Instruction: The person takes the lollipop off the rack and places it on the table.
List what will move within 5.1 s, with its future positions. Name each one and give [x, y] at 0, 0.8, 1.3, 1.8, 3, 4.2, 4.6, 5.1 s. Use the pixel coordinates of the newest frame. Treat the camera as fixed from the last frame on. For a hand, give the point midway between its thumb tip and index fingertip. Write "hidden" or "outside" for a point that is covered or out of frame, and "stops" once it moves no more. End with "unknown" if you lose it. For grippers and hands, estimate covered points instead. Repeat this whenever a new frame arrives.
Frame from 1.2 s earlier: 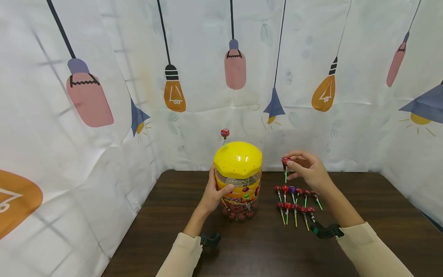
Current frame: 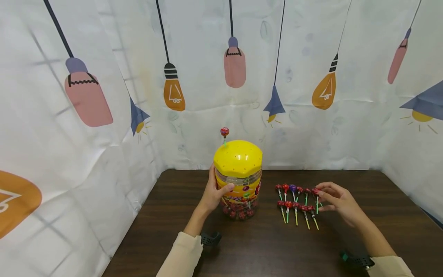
red lollipop with green stick: [316, 199] [321, 209] [321, 213] [321, 214] [321, 215] hidden hidden hidden
right hand: [314, 192] [317, 203] [315, 206] [315, 208] [314, 210] [241, 133] [222, 128] [217, 131]

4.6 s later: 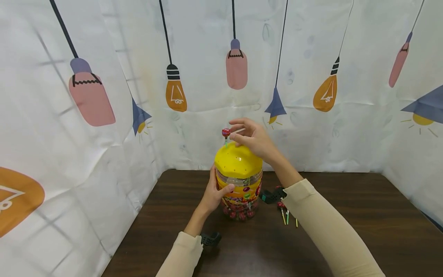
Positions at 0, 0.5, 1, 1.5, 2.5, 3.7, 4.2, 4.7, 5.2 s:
red lollipop with green stick: [226, 137] [226, 137] [225, 136] [230, 135] [268, 148] [312, 189] [327, 197] [329, 208] [333, 212]
right hand: [223, 130] [218, 132] [218, 130] [223, 126] [261, 140] [308, 182] [322, 191] [323, 200] [326, 206]

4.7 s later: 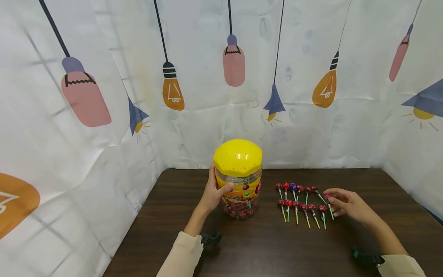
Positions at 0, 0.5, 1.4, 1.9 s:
right hand: [324, 197] [327, 203] [325, 207] [330, 198]

